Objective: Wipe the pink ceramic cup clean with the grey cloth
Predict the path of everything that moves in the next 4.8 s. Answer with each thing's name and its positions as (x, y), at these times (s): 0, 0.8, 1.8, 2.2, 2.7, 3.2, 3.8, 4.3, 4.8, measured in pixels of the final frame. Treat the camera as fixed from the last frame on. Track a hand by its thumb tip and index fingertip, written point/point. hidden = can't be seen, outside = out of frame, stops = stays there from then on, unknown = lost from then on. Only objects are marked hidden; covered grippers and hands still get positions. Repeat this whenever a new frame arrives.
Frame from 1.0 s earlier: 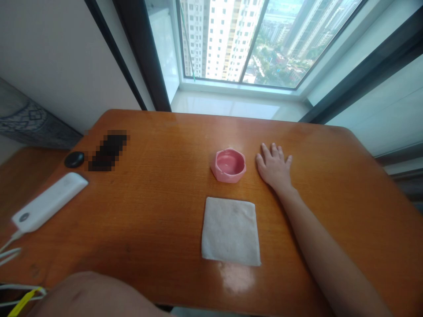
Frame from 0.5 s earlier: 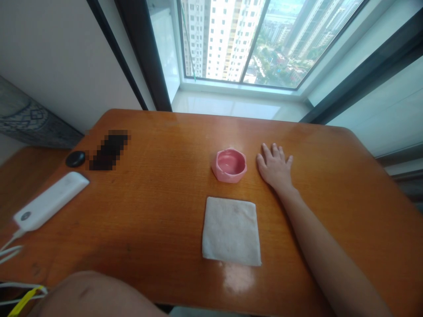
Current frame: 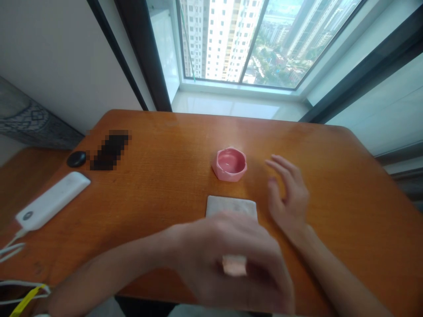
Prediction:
pink faceted ceramic cup: (231, 165) (231, 165) hidden hidden hidden (223, 158) (219, 165) stops
light grey cloth: (231, 220) (234, 220) (227, 163) (228, 163) (229, 162) (229, 165) (231, 160) (230, 166) (229, 167)
left hand: (273, 280)/(263, 274) (192, 147)/(192, 145) (196, 149)/(197, 148) (198, 151)/(199, 149) (199, 151)/(200, 149) (202, 153)/(204, 152) (224, 193)/(230, 168) (219, 191)/(224, 169) (215, 186)/(224, 169)
right hand: (270, 181)/(263, 160) (231, 234)/(223, 221) (220, 179)/(221, 150) (214, 176)/(217, 149) (211, 172)/(217, 160) (212, 169)/(221, 173) (222, 147)/(224, 163) (232, 148)/(227, 161) (233, 148)/(226, 161)

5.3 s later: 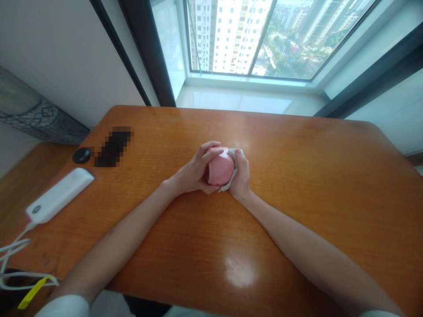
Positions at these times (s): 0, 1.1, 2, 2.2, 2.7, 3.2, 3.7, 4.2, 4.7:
pink faceted ceramic cup: (220, 167) (218, 167) (215, 167) (216, 168) (214, 167) (215, 167) (217, 168) (211, 169) (217, 168)
light grey cloth: (234, 169) (232, 172) (229, 172) (232, 169) (228, 176) (231, 168) (231, 172) (225, 176) (233, 170)
left hand: (219, 191)/(222, 152) (219, 193)/(224, 152) (212, 170)/(215, 138) (218, 193)/(220, 146) (219, 174)/(219, 144) (217, 197)/(221, 146) (223, 188)/(222, 146) (217, 172)/(218, 146) (220, 192)/(221, 149)
right hand: (238, 147)/(225, 163) (233, 148)/(231, 165) (232, 149)/(226, 168) (235, 146)/(225, 160) (231, 149)/(222, 166) (235, 143)/(226, 161) (235, 145)/(223, 163) (227, 150)/(220, 167) (234, 141)/(223, 159)

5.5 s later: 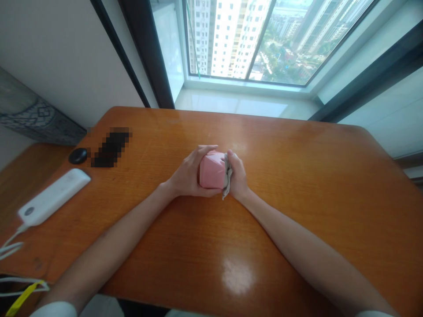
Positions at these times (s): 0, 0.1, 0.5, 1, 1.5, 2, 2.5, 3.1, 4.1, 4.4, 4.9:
left hand: (218, 192)/(216, 149) (218, 189)/(214, 146) (216, 197)/(220, 154) (219, 193)/(214, 142) (219, 193)/(217, 147) (217, 192)/(220, 152) (218, 197)/(213, 144) (217, 192)/(211, 141) (219, 192)/(218, 147) (220, 186)/(212, 142) (220, 187)/(215, 145)
right hand: (229, 148)/(219, 164) (227, 151)/(216, 164) (232, 144)/(219, 160) (230, 147)/(224, 165) (230, 148)/(222, 167) (235, 140)/(228, 165) (233, 142)/(224, 164) (230, 144)/(219, 163) (233, 140)/(221, 162) (229, 146)/(217, 162) (231, 143)/(221, 164)

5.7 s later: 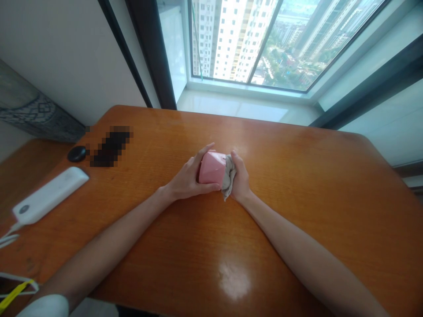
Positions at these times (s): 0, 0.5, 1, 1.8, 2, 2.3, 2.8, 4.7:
left hand: (219, 191)/(213, 144) (219, 193)/(216, 147) (218, 198)/(218, 149) (217, 193)/(213, 146) (216, 199)/(216, 150) (218, 194)/(216, 151) (217, 197)/(220, 155) (222, 193)/(220, 158)

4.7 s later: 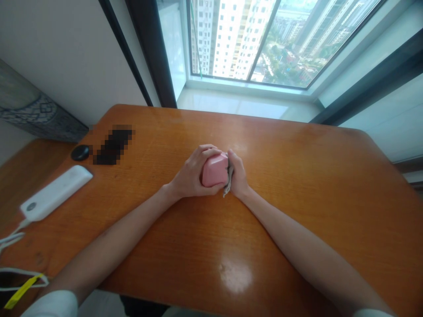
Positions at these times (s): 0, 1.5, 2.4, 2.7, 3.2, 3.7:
left hand: (224, 189)/(221, 154) (211, 154)/(218, 159) (209, 156)/(217, 153) (212, 159)/(218, 159) (216, 175)/(221, 163) (213, 166)/(219, 157)
right hand: (231, 149)/(221, 166) (217, 162)/(223, 179) (222, 154)/(221, 174) (219, 160)/(222, 177) (222, 154)/(222, 172) (223, 153)/(221, 170)

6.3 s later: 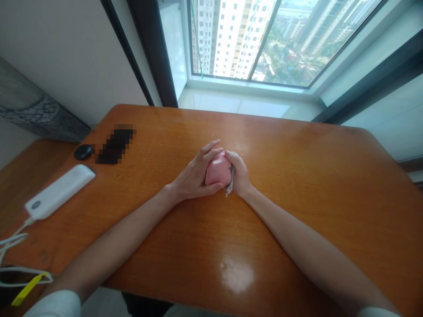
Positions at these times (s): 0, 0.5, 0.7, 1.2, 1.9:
left hand: (223, 192)/(222, 151) (224, 194)/(221, 151) (224, 192)/(221, 151) (218, 194)/(221, 151) (216, 190)/(224, 169)
right hand: (224, 150)/(227, 165) (226, 149)/(225, 164) (225, 149)/(225, 164) (227, 145)/(222, 160) (232, 142)/(222, 161)

